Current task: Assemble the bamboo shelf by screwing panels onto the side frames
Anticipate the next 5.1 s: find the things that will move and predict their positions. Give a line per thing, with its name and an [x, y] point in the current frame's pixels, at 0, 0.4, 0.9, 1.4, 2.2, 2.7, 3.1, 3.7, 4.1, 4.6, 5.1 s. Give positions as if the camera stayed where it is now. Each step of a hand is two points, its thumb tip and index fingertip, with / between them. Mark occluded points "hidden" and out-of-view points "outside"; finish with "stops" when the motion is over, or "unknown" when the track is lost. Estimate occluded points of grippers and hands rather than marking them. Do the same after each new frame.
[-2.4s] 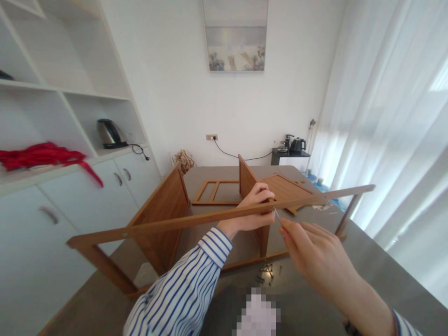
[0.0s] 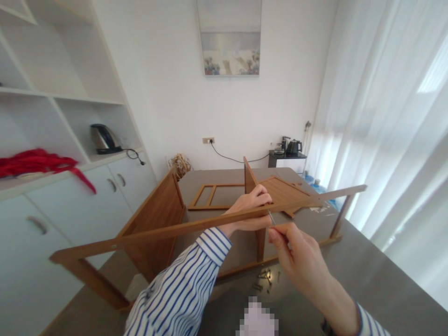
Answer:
metal hex key: [272, 220] [272, 220] [275, 222] [274, 220] [272, 220] [272, 224] [274, 230] [274, 230] [274, 230] [274, 230] [274, 225]
right hand: [274, 233]/[273, 240] [276, 231]/[273, 241] [282, 230]/[280, 232] [289, 243]/[276, 230] [276, 231]/[271, 231] [273, 239]/[270, 223] [262, 255]/[264, 240] [256, 253]/[254, 253] [256, 255]/[254, 251] [283, 254]/[279, 236] [282, 250]/[276, 240]

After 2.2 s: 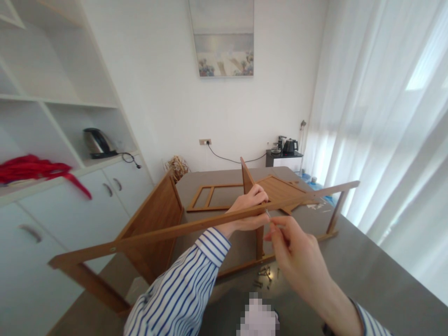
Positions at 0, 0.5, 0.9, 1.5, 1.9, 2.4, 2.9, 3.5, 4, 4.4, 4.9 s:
metal hex key: [269, 217] [269, 221] [272, 227] [272, 227] [272, 227] [272, 227] [271, 221] stops
right hand: [273, 228]/[269, 228] [270, 236]/[268, 220] [262, 253]/[263, 238] [255, 252]/[254, 252] [255, 253]/[253, 249] [281, 249]/[277, 232] [279, 245]/[273, 236] [281, 230]/[284, 248] [281, 233]/[273, 223] [285, 240]/[274, 231] [279, 232]/[272, 230]

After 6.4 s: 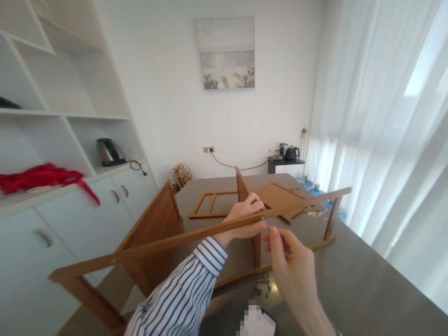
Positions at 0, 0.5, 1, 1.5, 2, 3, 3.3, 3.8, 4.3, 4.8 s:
right hand: [274, 233]/[266, 240] [278, 244]/[266, 232] [276, 241]/[269, 232] [267, 229]/[261, 228] [266, 244]/[265, 240] [273, 238]/[266, 233] [272, 243]/[266, 236] [268, 228]/[267, 227] [269, 244]/[267, 235] [269, 237]/[260, 227]

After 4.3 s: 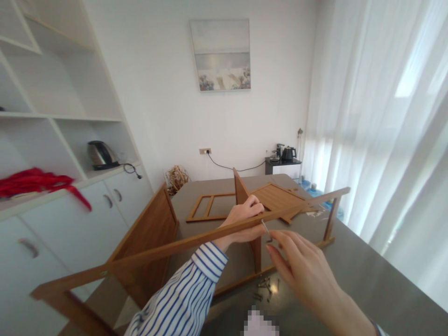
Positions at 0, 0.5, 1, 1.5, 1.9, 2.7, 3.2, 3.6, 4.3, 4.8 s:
metal hex key: [267, 231] [263, 223] [267, 231] [264, 225] stops
right hand: [270, 248]/[268, 238] [270, 241]/[260, 231] [275, 235]/[271, 235] [277, 245]/[266, 235] [272, 233]/[266, 228] [268, 249]/[263, 241] [267, 244]/[264, 241] [266, 241]/[275, 248] [261, 237]/[274, 248] [261, 239]/[274, 251]

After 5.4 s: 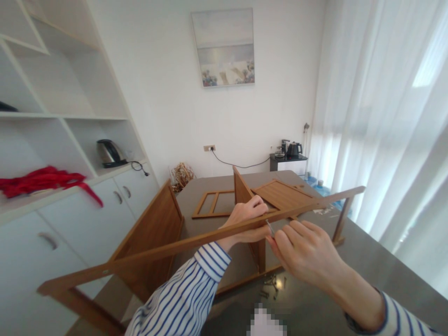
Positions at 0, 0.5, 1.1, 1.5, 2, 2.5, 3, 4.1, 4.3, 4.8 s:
metal hex key: [270, 229] [270, 228] [270, 229] [269, 228] [271, 233] [306, 267] [308, 276] [309, 285] stops
bamboo side frame with attached shelf: [223, 231] [223, 231] [222, 232] [221, 232] [221, 232] [222, 231] [224, 231] [227, 220] [225, 218] [223, 205]
bamboo shelf panel: [244, 197] [243, 196] [244, 198] [243, 198] [244, 197] [245, 198] [244, 199] [247, 219] [245, 218] [247, 214]
left hand: [266, 225]/[263, 221] [266, 224]/[263, 220] [265, 225]/[264, 220] [265, 224]/[263, 221] [265, 224]/[264, 220] [266, 223]/[264, 220] [269, 225]/[269, 215] [265, 260]/[256, 249] [263, 254]/[255, 246] [260, 252]/[255, 242]
right hand: [270, 237]/[282, 249] [268, 238]/[282, 251] [270, 239]/[283, 249] [270, 237]/[283, 252] [277, 254]/[275, 251] [321, 284]/[311, 286] [312, 278]/[308, 276] [279, 209]/[270, 194] [276, 207]/[266, 191] [310, 239]/[306, 225]

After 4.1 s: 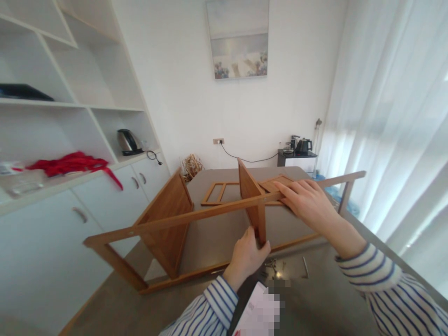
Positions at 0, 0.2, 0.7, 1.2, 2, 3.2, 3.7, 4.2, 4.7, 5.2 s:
bamboo side frame with attached shelf: [234, 205] [233, 203] [231, 192] [237, 172] [237, 151] stops
bamboo shelf panel: [252, 206] [250, 206] [252, 202] [258, 192] [257, 181] stops
dark metal screw: [284, 266] [284, 266] [284, 266] [284, 266] hidden hidden hidden [285, 265] [287, 269] [278, 248]
left hand: [267, 243]/[259, 234] [265, 238]/[258, 231] [263, 236]/[259, 227] [269, 224]/[265, 218] [265, 207]/[262, 209] stops
right hand: [283, 197]/[275, 184] [280, 195]/[272, 180] [310, 225]/[308, 212] [303, 241]/[301, 233] [284, 222]/[287, 216] [285, 223]/[288, 215] [285, 223]/[288, 214] [292, 267]/[286, 268] [289, 266]/[289, 272] [281, 250]/[275, 249]

